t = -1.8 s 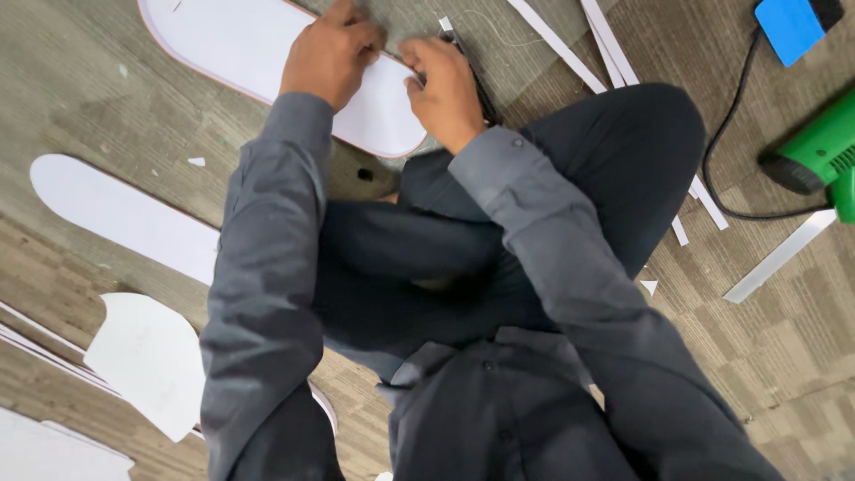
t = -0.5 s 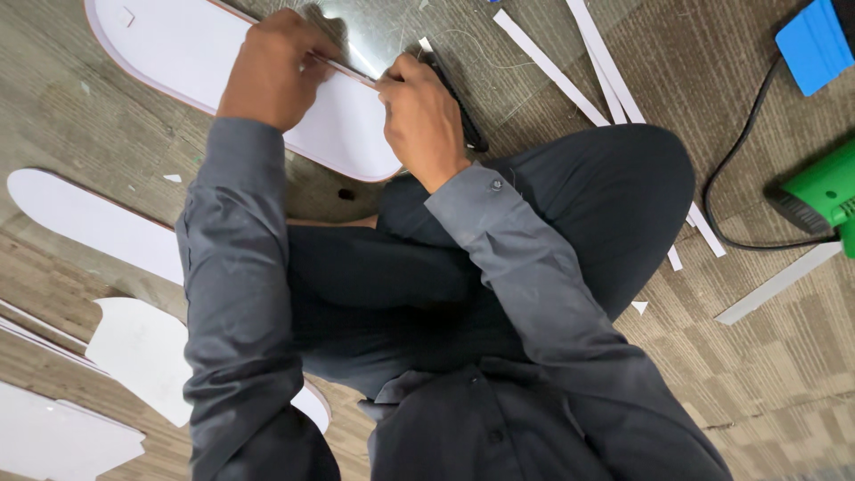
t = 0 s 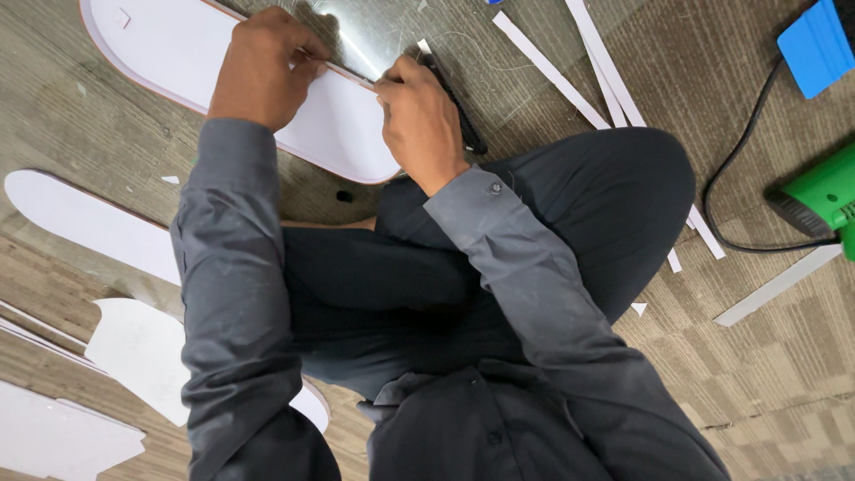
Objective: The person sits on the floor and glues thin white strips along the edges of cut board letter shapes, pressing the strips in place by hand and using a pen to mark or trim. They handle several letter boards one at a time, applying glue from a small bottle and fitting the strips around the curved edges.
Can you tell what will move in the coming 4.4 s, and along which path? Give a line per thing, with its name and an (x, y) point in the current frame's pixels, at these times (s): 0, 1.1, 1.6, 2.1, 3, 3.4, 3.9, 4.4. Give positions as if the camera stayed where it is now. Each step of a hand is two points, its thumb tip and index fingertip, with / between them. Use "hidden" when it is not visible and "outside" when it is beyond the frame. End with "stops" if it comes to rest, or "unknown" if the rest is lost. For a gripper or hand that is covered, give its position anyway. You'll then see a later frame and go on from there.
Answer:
white oval board with raised rim: (240, 77) (243, 69) (230, 68) (264, 79) (266, 78) stops
small blue and white glue bottle: (496, 3) (496, 3) (391, 18) (259, 37) (312, 89) (333, 91) (335, 97) (325, 94)
left hand: (317, 67)/(321, 55) (382, 12)/(377, 1) unknown
right hand: (386, 99)/(376, 90) (383, 91)/(380, 85) (383, 99)/(413, 45) (376, 78)/(375, 70) (391, 72)/(390, 57) stops

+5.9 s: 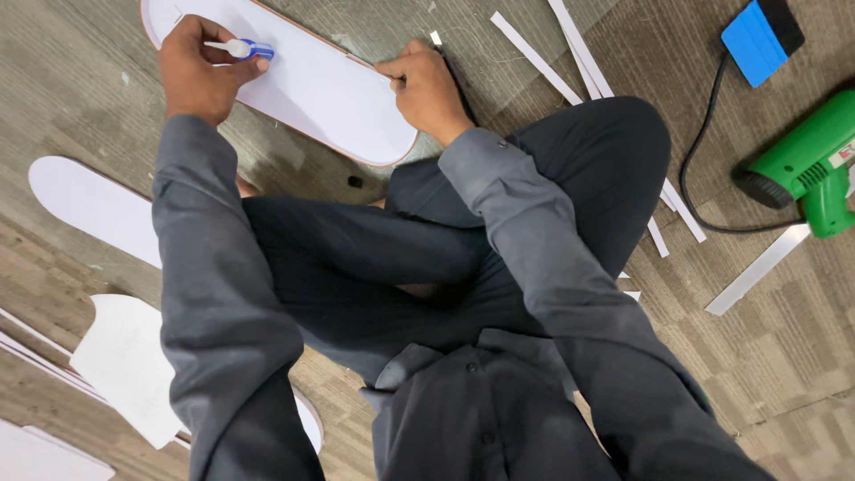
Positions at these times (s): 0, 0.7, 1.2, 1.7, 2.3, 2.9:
left hand: (270, 59)/(231, 29) (278, 63)/(242, 42) (267, 93)/(225, 76) (340, 115)/(325, 110) (326, 128)/(306, 126) (329, 107)/(316, 112)
right hand: (392, 77)/(372, 59) (389, 83)/(370, 69) (385, 87)/(369, 76) (392, 113)/(370, 99) (476, 40)/(450, 24) (396, 61)/(393, 53)

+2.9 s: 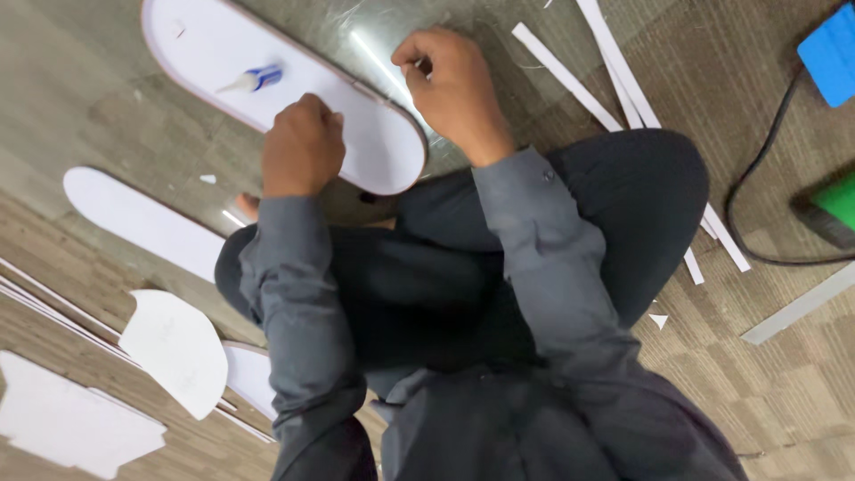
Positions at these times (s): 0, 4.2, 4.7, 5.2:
white oval board with raised rim: (283, 91) (361, 114) (357, 117) (317, 110)
small blue and white glue bottle: (259, 79) hidden hidden (199, 156)
right hand: (408, 69)/(403, 61) (442, 85)/(381, 65) (438, 89)/(377, 68) (426, 89)/(370, 67)

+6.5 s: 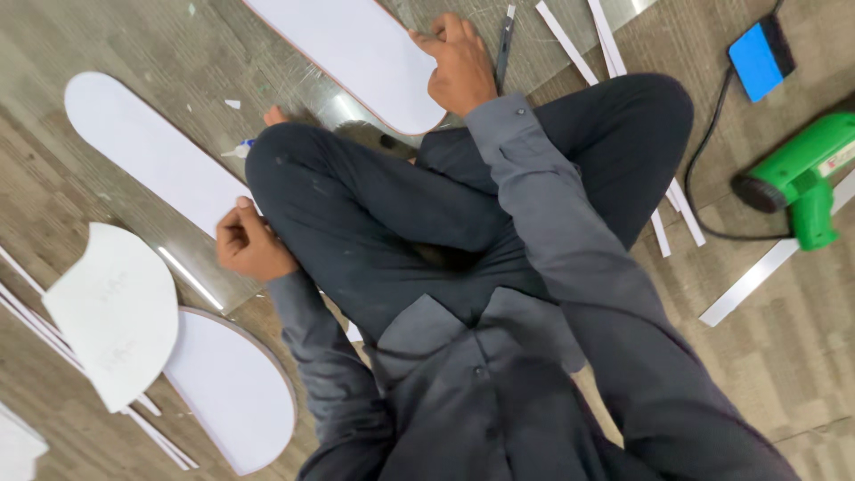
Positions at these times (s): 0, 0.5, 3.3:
left hand: (239, 202)/(252, 213) (312, 141)/(317, 177) unknown

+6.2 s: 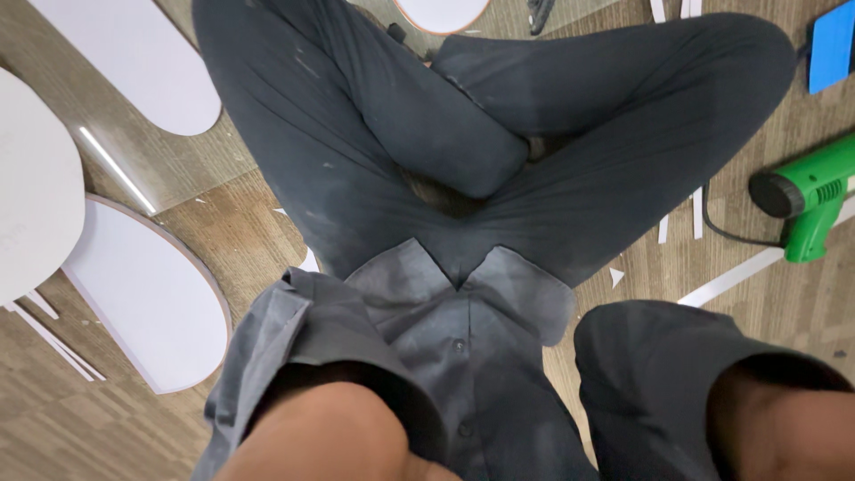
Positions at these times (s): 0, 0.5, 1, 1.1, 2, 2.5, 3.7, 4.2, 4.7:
white oval board with raised rim: (440, 11) (440, 11) (440, 11) (440, 11) outside outside outside outside outside

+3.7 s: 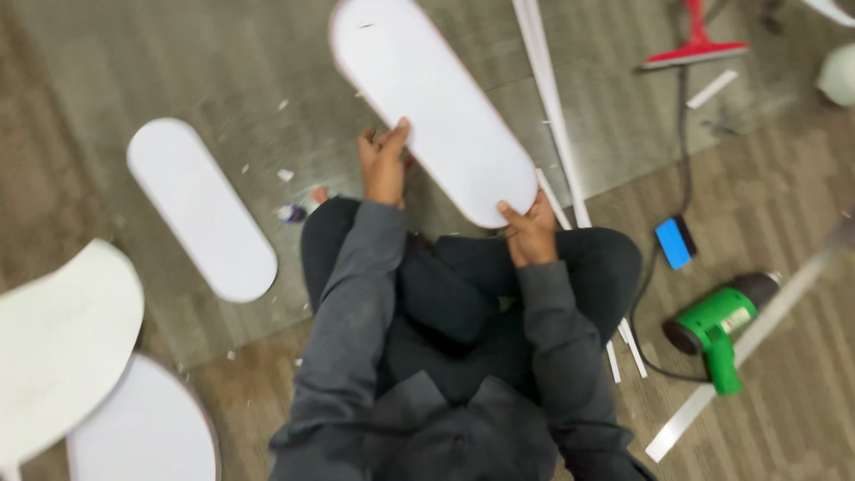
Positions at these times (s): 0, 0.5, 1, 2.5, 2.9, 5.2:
white oval board with raised rim: (434, 110) (407, 122) (58, 292) (116, 469) stops
flat white oval board: (202, 210) (202, 210) (202, 210) (202, 210) (211, 228) (403, 178)
left hand: (405, 123)/(376, 123) (399, 150)/(373, 124) (64, 342)/(33, 331) (171, 391)/(160, 416) (280, 254)/(195, 279) (298, 165)/(286, 146)
right hand: (499, 207)/(517, 175) (570, 252)/(534, 192) (569, 223)/(535, 200) (516, 227)/(507, 207) (488, 238)/(490, 215) (402, 282)/(401, 269)

